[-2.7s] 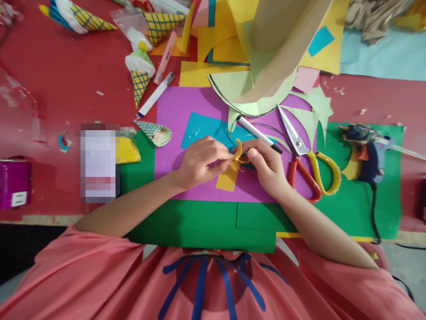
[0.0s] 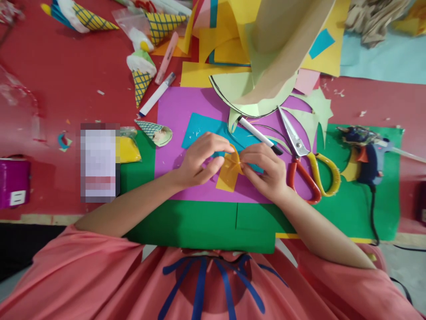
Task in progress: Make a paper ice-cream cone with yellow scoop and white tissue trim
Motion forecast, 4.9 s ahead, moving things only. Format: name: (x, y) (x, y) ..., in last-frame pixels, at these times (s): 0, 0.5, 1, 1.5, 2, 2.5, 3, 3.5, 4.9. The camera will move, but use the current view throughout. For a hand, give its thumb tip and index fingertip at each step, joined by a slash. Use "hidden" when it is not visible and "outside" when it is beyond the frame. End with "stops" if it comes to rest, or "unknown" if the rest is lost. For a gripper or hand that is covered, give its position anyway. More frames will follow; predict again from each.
yellow paper-strip scoop: (236, 161) (240, 157) (237, 161) (235, 161) (236, 161) (238, 159) (233, 153) (235, 161) (237, 158)
left hand: (225, 160)/(234, 154) (230, 165)/(240, 154) (235, 165)/(233, 167) (238, 169)/(231, 167) (238, 168)/(238, 158) (234, 164)/(233, 163) (227, 155)/(229, 155) (232, 164)/(233, 165) (233, 160)/(234, 155)
right hand: (242, 164)/(237, 166) (248, 160)/(241, 161) (242, 163)/(238, 164) (240, 161)/(238, 164) (240, 161)/(238, 164) (241, 161)/(239, 163) (245, 160)/(245, 159) (240, 164)/(235, 166) (243, 162)/(238, 162)

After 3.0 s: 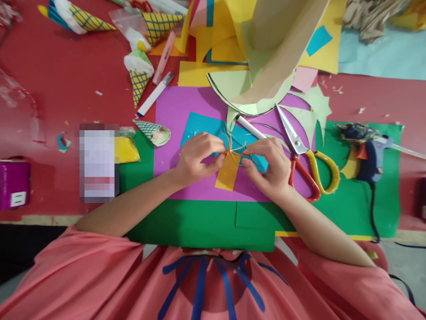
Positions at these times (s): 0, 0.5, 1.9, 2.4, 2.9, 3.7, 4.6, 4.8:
yellow paper-strip scoop: (231, 151) (234, 159) (235, 156) (234, 157) (234, 158) stops
left hand: (226, 153)/(227, 154) (230, 162)/(232, 163) (231, 158)/(232, 153) (231, 158)/(230, 156) (232, 160)/(230, 160) (231, 159)/(228, 162) (231, 164)/(232, 164) (235, 166)/(233, 164)
right hand: (243, 159)/(243, 157) (238, 163)/(233, 164) (241, 160)/(236, 160) (240, 161)/(236, 162) (238, 163)/(235, 164) (237, 163)/(235, 164) (238, 165)/(232, 167) (240, 162)/(235, 165)

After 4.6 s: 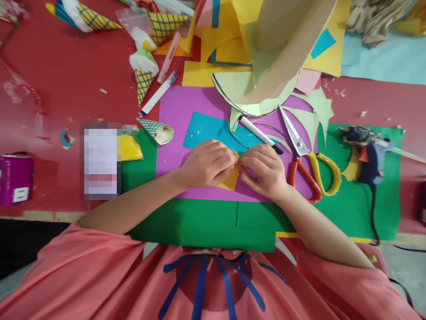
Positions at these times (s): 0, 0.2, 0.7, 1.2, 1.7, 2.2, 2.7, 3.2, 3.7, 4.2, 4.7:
yellow paper-strip scoop: (238, 160) (238, 161) (237, 158) (237, 158) (238, 158) (236, 157) (238, 153) (236, 159) (237, 158) (234, 152) (238, 147)
left hand: (234, 164)/(234, 164) (237, 166)/(235, 164) (233, 161)/(237, 152) (234, 160)/(233, 159) (234, 160)/(231, 160) (231, 159)/(232, 158) (233, 160)/(231, 156) (236, 161)/(233, 157) (233, 158)/(231, 160) (231, 155)/(233, 144) (213, 130)/(221, 123)
right hand: (240, 165)/(235, 167) (242, 162)/(238, 165) (243, 161)/(239, 163) (242, 161)/(238, 161) (241, 159)/(240, 161) (242, 159)/(239, 161) (246, 157)/(241, 159) (241, 161)/(239, 164) (240, 162)/(236, 165) (241, 155)/(236, 155) (250, 149)/(245, 145)

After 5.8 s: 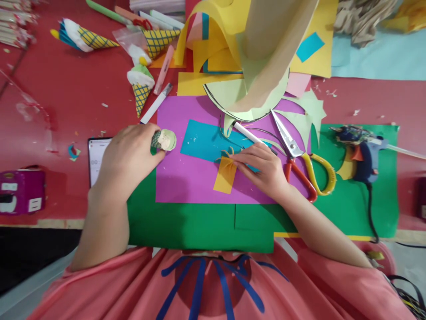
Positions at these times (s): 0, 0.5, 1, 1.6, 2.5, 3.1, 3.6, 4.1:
pale green crosshatched paper cone: (162, 141) (197, 146) (204, 150) (210, 158) (211, 159) (211, 161) (211, 162) (206, 160)
blue hot glue gun: (365, 151) (365, 151) (346, 151) (303, 151) (260, 155) (261, 157) (260, 162) (250, 167)
left hand: (163, 147)/(160, 135) (213, 160)/(206, 162) (214, 163)/(210, 154) (216, 171)/(215, 155) (217, 170)/(217, 153) (217, 172)/(217, 154) (216, 175)/(220, 154) (216, 174)/(217, 150)
right hand: (236, 162)/(228, 160) (351, 161)/(366, 156) unknown

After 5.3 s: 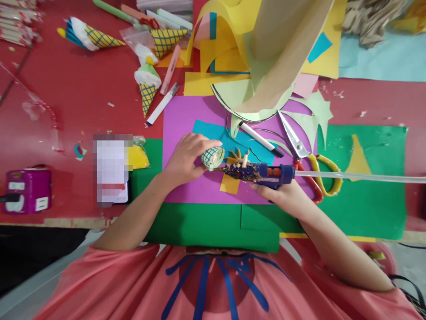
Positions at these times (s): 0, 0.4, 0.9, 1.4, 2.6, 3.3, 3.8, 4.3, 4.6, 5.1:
blue hot glue gun: (266, 174) (267, 173) (269, 170) (272, 168) (273, 164) (271, 162) (270, 161) (273, 162) (274, 164) (274, 167)
right hand: (248, 185)/(244, 181) (250, 183)/(245, 179) (253, 180)/(250, 178) (254, 177)/(255, 177) (251, 169)/(249, 168) (249, 169)/(248, 169) (250, 167)/(248, 168) (252, 169)/(251, 169) (254, 170)/(252, 170) (256, 175)/(255, 177)

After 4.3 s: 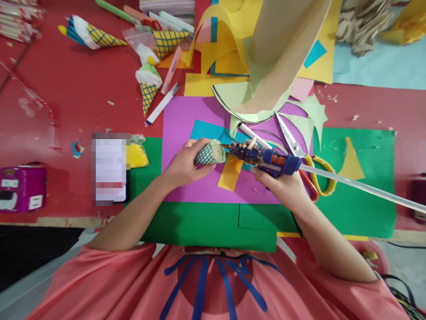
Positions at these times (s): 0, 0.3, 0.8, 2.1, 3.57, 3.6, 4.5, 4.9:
yellow paper-strip scoop: (234, 164) (234, 164) (234, 164) (234, 164) (232, 170) (231, 171) (226, 164) (228, 171)
pale green crosshatched paper cone: (210, 154) (210, 154) (210, 154) (207, 142) (192, 134) stops
blue hot glue gun: (272, 160) (272, 162) (272, 165) (364, 152) (359, 155) stops
left hand: (212, 164)/(215, 148) (211, 164)/(215, 145) (210, 163)/(215, 143) (202, 151)/(201, 136) (242, 189)/(246, 158) (243, 193)/(246, 162) (240, 176)/(232, 171) (245, 188)/(234, 179)
right hand: (250, 168)/(249, 169) (252, 170)/(250, 169) (254, 174)/(254, 176) (367, 156)/(358, 162) (242, 173)/(236, 176) (242, 175)/(236, 177) (237, 166)/(234, 161) (241, 171)/(235, 174)

